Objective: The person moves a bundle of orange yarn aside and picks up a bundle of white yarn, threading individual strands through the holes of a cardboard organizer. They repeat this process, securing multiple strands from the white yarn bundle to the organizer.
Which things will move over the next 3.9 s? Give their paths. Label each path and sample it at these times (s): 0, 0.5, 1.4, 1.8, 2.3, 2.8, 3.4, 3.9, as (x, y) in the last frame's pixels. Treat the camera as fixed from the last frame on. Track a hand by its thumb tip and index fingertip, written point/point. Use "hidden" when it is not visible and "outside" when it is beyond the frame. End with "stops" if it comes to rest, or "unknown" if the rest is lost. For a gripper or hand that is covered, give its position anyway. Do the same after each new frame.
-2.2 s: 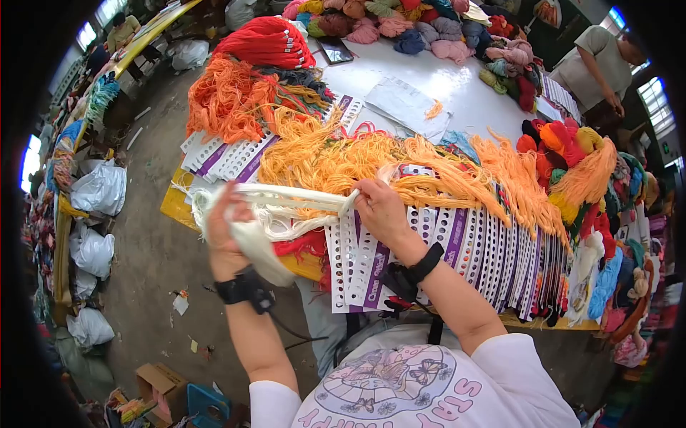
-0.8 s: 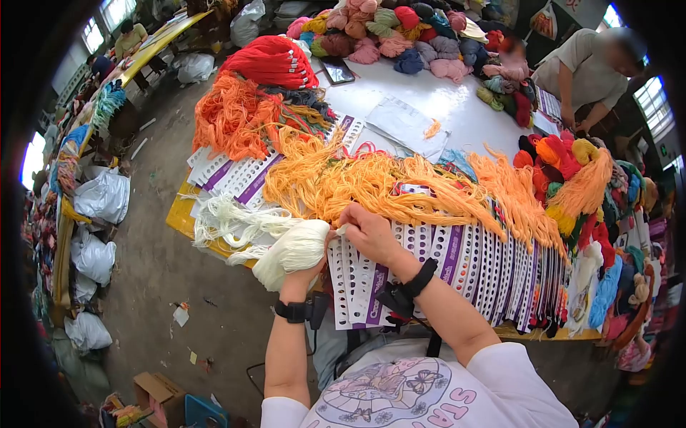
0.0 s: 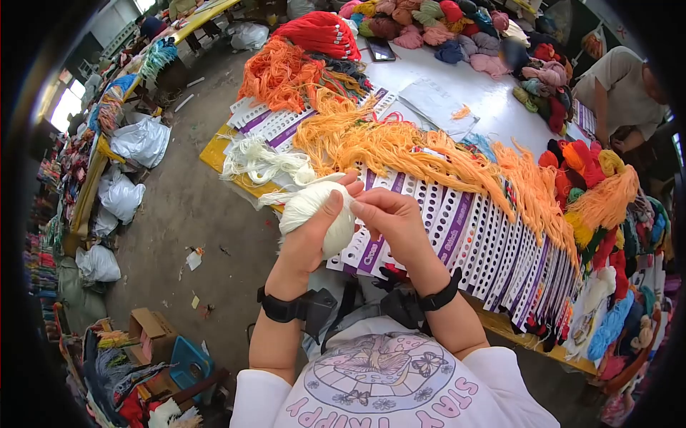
white yarn bundle: (313, 210) (325, 216) (326, 209) stops
left hand: (335, 190)/(350, 178) (358, 201)/(361, 185) (359, 198)/(359, 183) (353, 192)/(362, 184) (353, 189)/(363, 182) (358, 194)/(364, 183) (348, 191)/(358, 179) (340, 185)/(361, 180)
right hand: (356, 205)/(352, 205) (383, 206)/(374, 212) (380, 205)/(374, 208) (388, 197)/(381, 199) (369, 201)/(365, 203) (377, 191)/(371, 198) (367, 197)/(364, 204) (381, 188)/(373, 195)

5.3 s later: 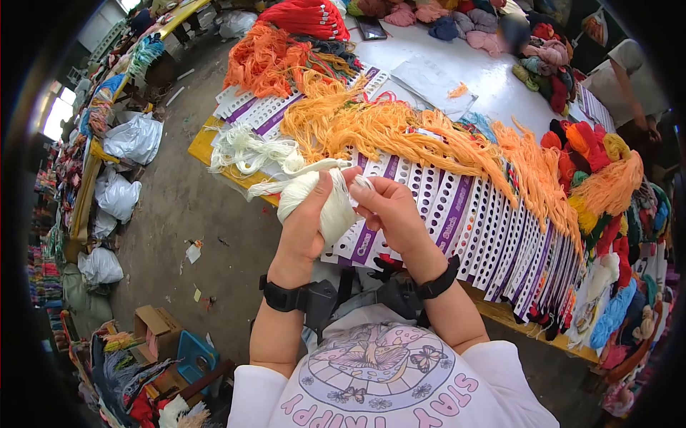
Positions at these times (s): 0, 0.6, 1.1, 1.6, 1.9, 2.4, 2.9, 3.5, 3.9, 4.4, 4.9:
white yarn bundle: (313, 200) (314, 195) (311, 198) (311, 200) (310, 198) (313, 201) (298, 202) (253, 249) (250, 212) (309, 176) (312, 178)
length of white yarn strands: hidden hidden hidden hidden hidden hidden hidden (475, 191) (537, 139) (417, 143) (420, 143)
white and purple cardboard organizer: (362, 230) (362, 230) (362, 230) (362, 230) (362, 230) (362, 230) (362, 230) (362, 230) (362, 230) (362, 213) (364, 215)
left hand: (326, 169)/(349, 168) (344, 181)/(346, 168) (329, 175)/(345, 171) (339, 183)/(346, 175) (341, 188)/(343, 175) (342, 184)/(349, 174) (322, 185)/(331, 177) (163, 246)/(170, 234) (266, 176)/(276, 181) (359, 156)/(362, 157) (362, 165)/(361, 174)
right hand: (358, 186)/(354, 194) (359, 188)/(356, 192) (371, 177)/(359, 186) (359, 192)/(350, 194) (363, 190)/(355, 193) (352, 194)/(354, 205) (360, 181)/(357, 187) (619, 152)/(622, 165) (494, 130)/(485, 125) (366, 159)/(370, 157) (378, 157)/(382, 157)

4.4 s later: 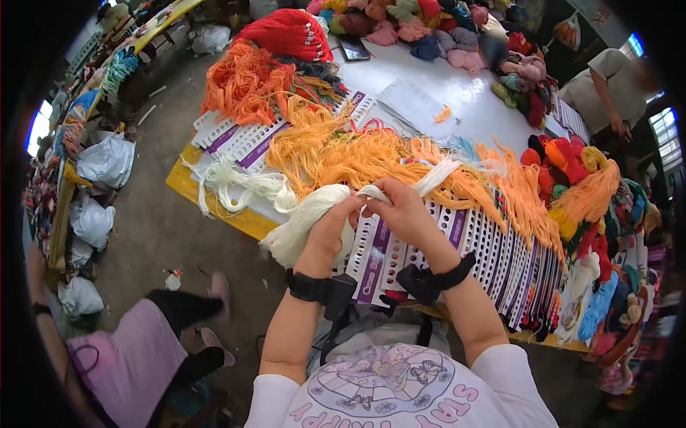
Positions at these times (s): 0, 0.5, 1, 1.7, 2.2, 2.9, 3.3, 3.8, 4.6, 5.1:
white yarn bundle: (309, 219) (311, 220) (311, 218) (295, 217) (306, 211) (233, 205) (305, 218) (303, 217) (321, 267) (329, 268)
length of white yarn strands: (420, 184) (419, 181) (422, 180) (417, 186) (427, 180) (307, 185) (353, 197) (359, 206) (334, 226) (334, 226)
white and purple cardboard organizer: (367, 255) (366, 254) (365, 252) (347, 252) (350, 248) (348, 246) (349, 249) (347, 252) (362, 297) (362, 297)
left hand: (360, 197)/(363, 198) (361, 205)/(361, 213) (362, 204)/(365, 207) (330, 204)/(329, 202) (343, 199)/(359, 194) (223, 164)/(228, 158) (351, 208)/(348, 195) (336, 205)/(329, 202) (345, 243)/(362, 224) (350, 243)/(368, 224)
right hand: (370, 202)/(372, 198) (378, 196)/(381, 195) (375, 201)/(383, 200) (383, 194)/(383, 197) (380, 201)/(382, 200) (380, 190)/(379, 190) (367, 203)/(368, 199) (367, 209)/(370, 193) (383, 245)/(373, 245) (376, 257)/(369, 253)

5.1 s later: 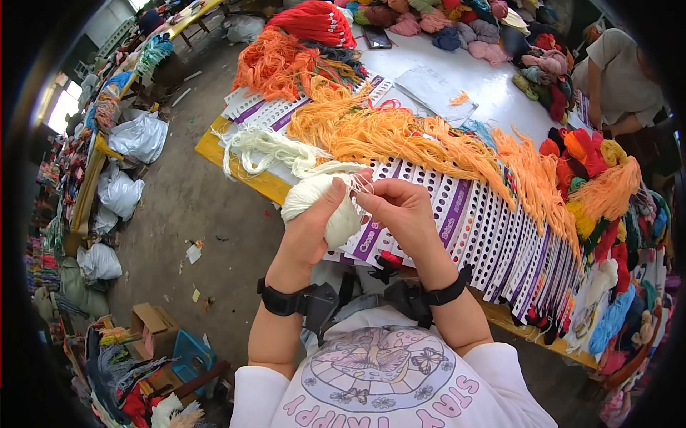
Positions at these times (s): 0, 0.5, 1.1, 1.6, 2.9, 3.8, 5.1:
left hand: (336, 176)/(361, 170) (350, 185)/(358, 175) (333, 174)/(352, 170) (337, 176)/(359, 174) (335, 174)/(354, 170) (332, 175)/(353, 169) (322, 170)/(343, 168)
right hand: (361, 197)/(358, 195) (362, 199)/(361, 193) (372, 186)/(361, 188) (364, 192)/(359, 197) (354, 188)/(351, 187) (365, 185)/(360, 189) (361, 182)/(355, 185)

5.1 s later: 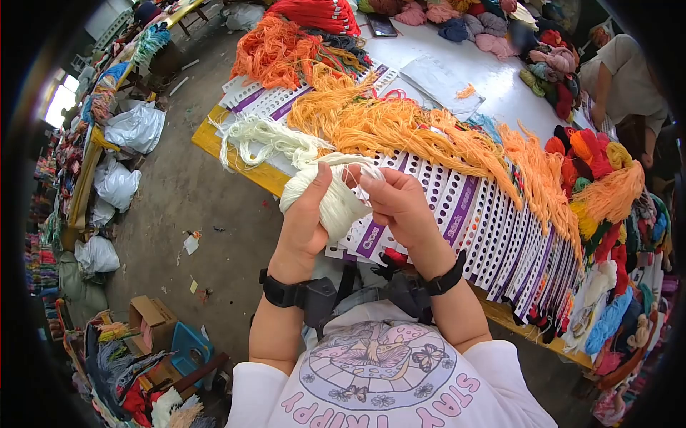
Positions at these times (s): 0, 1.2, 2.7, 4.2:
white yarn bundle: (319, 199) (320, 195) (250, 230) (334, 160)
length of white yarn strands: hidden hidden (524, 206) (465, 158)
white and purple cardboard organizer: (372, 223) (372, 223) (372, 223) (380, 206)
left hand: (326, 165)/(348, 162) (349, 182)/(354, 169) (145, 215)/(151, 202) (386, 161)/(389, 164)
right hand: (368, 179)/(362, 181) (371, 183)/(360, 182) (642, 204)/(641, 206) (402, 160)/(407, 161)

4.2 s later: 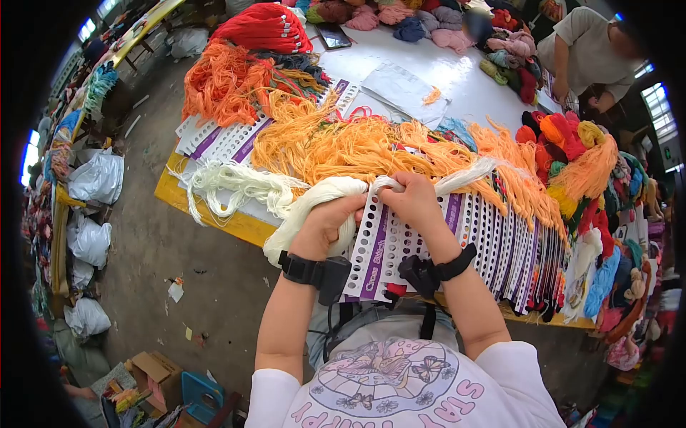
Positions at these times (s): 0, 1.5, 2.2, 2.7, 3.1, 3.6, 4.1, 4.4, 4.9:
white yarn bundle: (314, 205) (299, 204) (259, 202) (302, 204) (310, 202) (243, 221) (340, 251) (350, 266) (341, 270)
length of white yarn strands: (450, 180) (450, 179) (333, 170) (332, 159) (347, 160) (352, 190) (380, 251) stops
white and purple cardboard organizer: (370, 244) (365, 246) (363, 244) (365, 246) (367, 249) (357, 250) (382, 296) stops
left hand: (369, 197)/(372, 199) (338, 191)/(343, 189) (255, 149)/(264, 150) (349, 199)/(347, 184) (352, 198)/(350, 189) (246, 187)/(245, 178) (378, 229)/(389, 211) (396, 253)/(396, 220) (363, 239)/(378, 223)
right hand: (385, 192)/(389, 190) (386, 192)/(385, 188) (389, 182)/(386, 176) (371, 197)/(377, 193) (378, 196)/(380, 191) (367, 206)/(373, 182) (394, 241)/(382, 234) (398, 253)/(389, 250) (393, 246)/(386, 247)

